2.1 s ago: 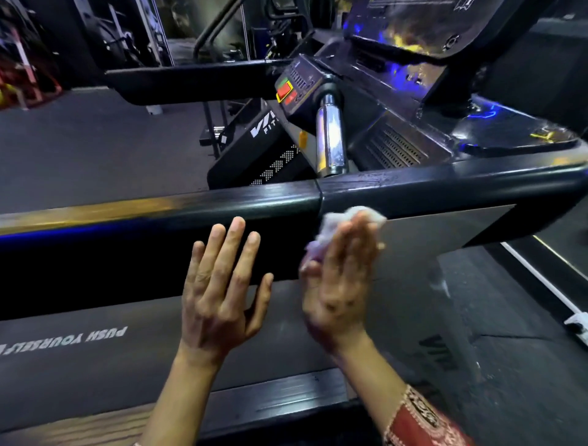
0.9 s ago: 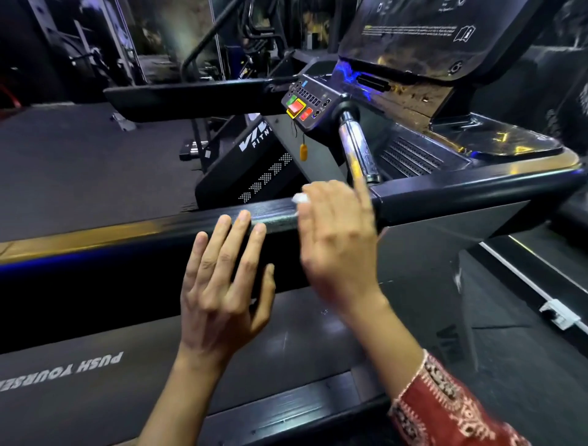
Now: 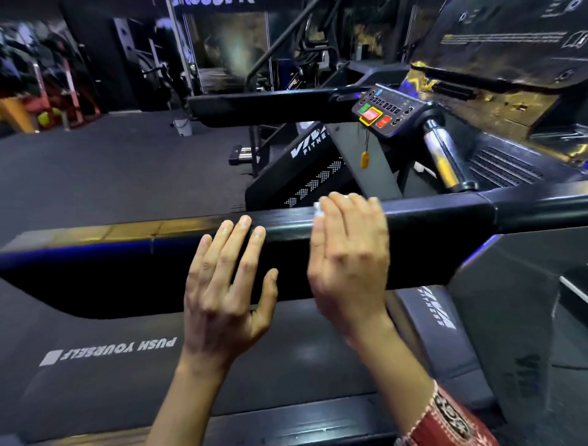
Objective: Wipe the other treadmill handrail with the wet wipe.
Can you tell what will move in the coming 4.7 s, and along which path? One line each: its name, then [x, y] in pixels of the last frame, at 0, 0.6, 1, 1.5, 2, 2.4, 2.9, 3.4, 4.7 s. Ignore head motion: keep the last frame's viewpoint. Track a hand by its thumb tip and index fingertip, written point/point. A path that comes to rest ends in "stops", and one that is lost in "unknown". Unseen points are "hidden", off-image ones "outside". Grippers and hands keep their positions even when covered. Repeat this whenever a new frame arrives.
white wet wipe: [322, 208] [185, 230] [201, 247] [321, 278] [428, 268] [391, 257] [319, 239] [182, 233] [141, 289]
left hand: [260, 261]/[248, 225] [130, 282]/[119, 245] [145, 283]/[130, 245] [249, 273]/[238, 235] [313, 261]/[311, 224] [292, 263]/[292, 229] [193, 271]/[182, 237] [70, 278]/[50, 247] [78, 311]/[60, 275]
right hand: [316, 219]/[323, 198] [189, 267]/[181, 231] [200, 286]/[187, 252] [309, 300]/[316, 272] [410, 274]/[444, 246] [383, 266]/[420, 235] [300, 248]/[353, 215] [158, 233]/[189, 207] [145, 312]/[114, 288]

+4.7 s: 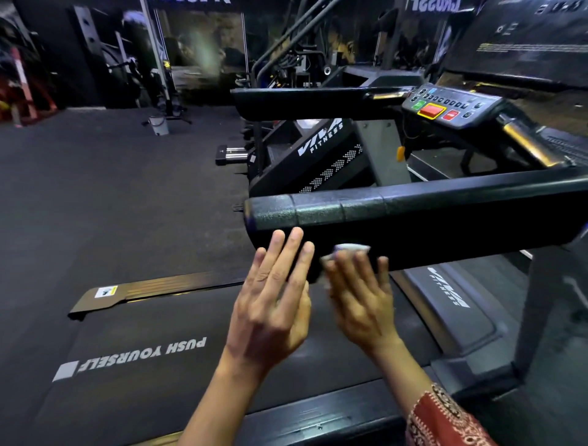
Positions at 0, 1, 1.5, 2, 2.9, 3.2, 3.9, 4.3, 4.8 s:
white wet wipe: [345, 254] [448, 203] [545, 201] outside hidden hidden hidden hidden hidden
left hand: [295, 277]/[300, 238] [403, 226]/[398, 195] [512, 212]/[502, 185] outside outside unknown
right hand: [335, 279]/[334, 252] [450, 220]/[453, 188] [576, 207]/[566, 191] outside unknown

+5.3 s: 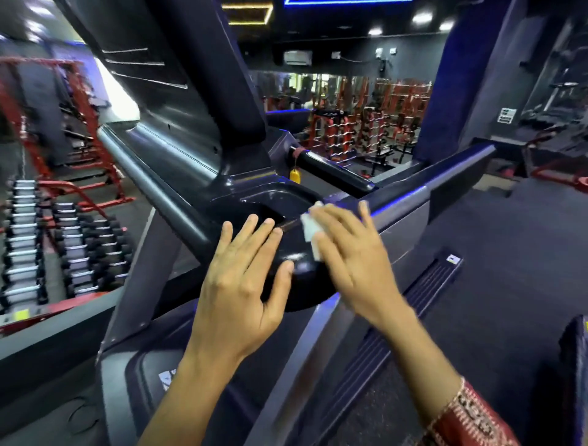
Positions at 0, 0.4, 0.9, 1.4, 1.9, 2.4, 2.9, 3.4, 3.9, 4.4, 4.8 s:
white wet wipe: [312, 230] [343, 222] [362, 224] [341, 234] [355, 222] [391, 202] [422, 197] [419, 223] [391, 229] [332, 234] [336, 234]
left hand: [282, 255]/[272, 226] [295, 249]/[280, 227] [297, 248]/[281, 229] [296, 254]/[281, 229] [352, 227]/[328, 213] [382, 213]/[363, 200] [389, 217]/[375, 196] [364, 264]/[375, 228] [344, 281]/[354, 249] [329, 291]/[334, 259] [324, 296]/[330, 265]
right hand: [328, 224]/[319, 208] [359, 216]/[346, 203] [373, 225]/[360, 203] [348, 239]/[336, 214] [371, 217]/[351, 201] [411, 195]/[394, 180] [419, 207]/[426, 176] [404, 236]/[423, 207] [379, 246]/[398, 211] [335, 266]/[337, 233] [330, 273]/[349, 241]

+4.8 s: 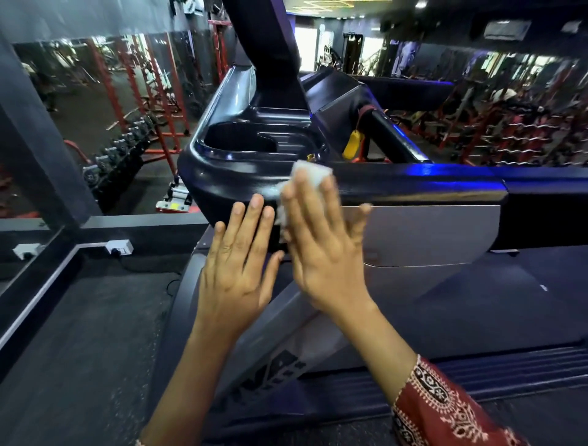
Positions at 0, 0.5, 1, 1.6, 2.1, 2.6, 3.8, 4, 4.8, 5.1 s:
white wet wipe: [305, 184] [356, 226] [436, 243] [554, 214] [530, 187] [493, 188] outside [571, 236] [587, 188] outside
left hand: [275, 246]/[263, 204] [323, 244]/[320, 203] [393, 236]/[396, 198] [458, 225]/[463, 185] [492, 211]/[486, 176] [499, 203]/[488, 172] [541, 224]/[557, 185] [545, 223]/[566, 183] [583, 203]/[576, 171] [584, 201]/[576, 171]
right hand: [296, 229]/[300, 190] [344, 252]/[350, 221] [430, 260]/[451, 230] [528, 225]/[572, 196] [528, 197]/[533, 160] [518, 185]/[502, 161] outside [569, 246]/outside outside outside

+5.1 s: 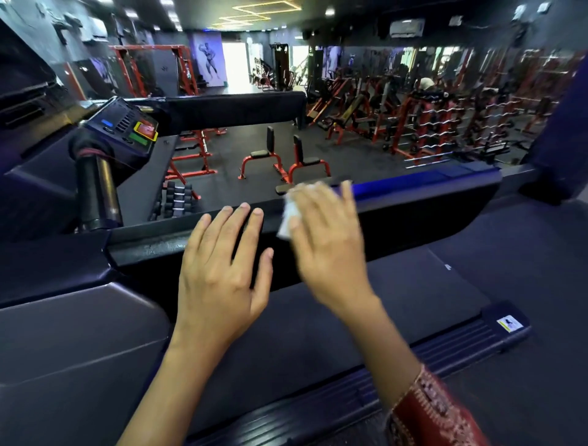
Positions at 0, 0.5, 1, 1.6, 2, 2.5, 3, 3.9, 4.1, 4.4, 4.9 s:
white wet wipe: [290, 213] [313, 213] [452, 186] [479, 173] [475, 171] [498, 173] [460, 183] [367, 225] [401, 238] [332, 262] [293, 272]
left hand: [260, 242]/[249, 208] [300, 230]/[288, 198] [404, 203]/[390, 177] [429, 199]/[414, 175] [429, 200]/[415, 175] [421, 209]/[419, 174] [412, 220]/[420, 183] [331, 246]/[339, 209] [309, 252]/[317, 216] [281, 261]/[285, 223] [209, 280]/[205, 244]
right hand: [300, 210]/[301, 187] [325, 210]/[324, 186] [458, 183]/[453, 163] [501, 168]/[483, 160] [492, 164]/[476, 159] [478, 189]/[507, 162] [443, 206]/[474, 174] [355, 254]/[373, 222] [388, 246]/[417, 220] [325, 280]/[335, 248] [292, 282]/[308, 251]

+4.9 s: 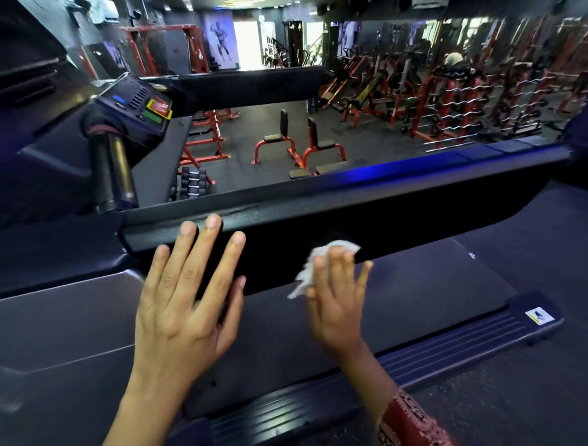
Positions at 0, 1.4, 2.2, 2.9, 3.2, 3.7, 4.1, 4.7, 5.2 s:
white wet wipe: [322, 261] [46, 259] [87, 242] [352, 192] [438, 174] [537, 153] [529, 141] [462, 157] [325, 198]
left hand: [231, 269]/[227, 229] [20, 320]/outside [31, 313]/outside [300, 228]/[276, 189] [397, 202]/[374, 168] [471, 184]/[448, 155] [472, 185]/[449, 154] [440, 194]/[429, 158] [283, 224]/[260, 186]
right hand: [320, 272]/[339, 238] [69, 268]/[66, 210] [80, 270]/[91, 211] [355, 204]/[358, 163] [449, 181]/[448, 148] [548, 159]/[546, 130] [541, 139]/[525, 133] [473, 170]/[445, 148] [342, 194]/[328, 164]

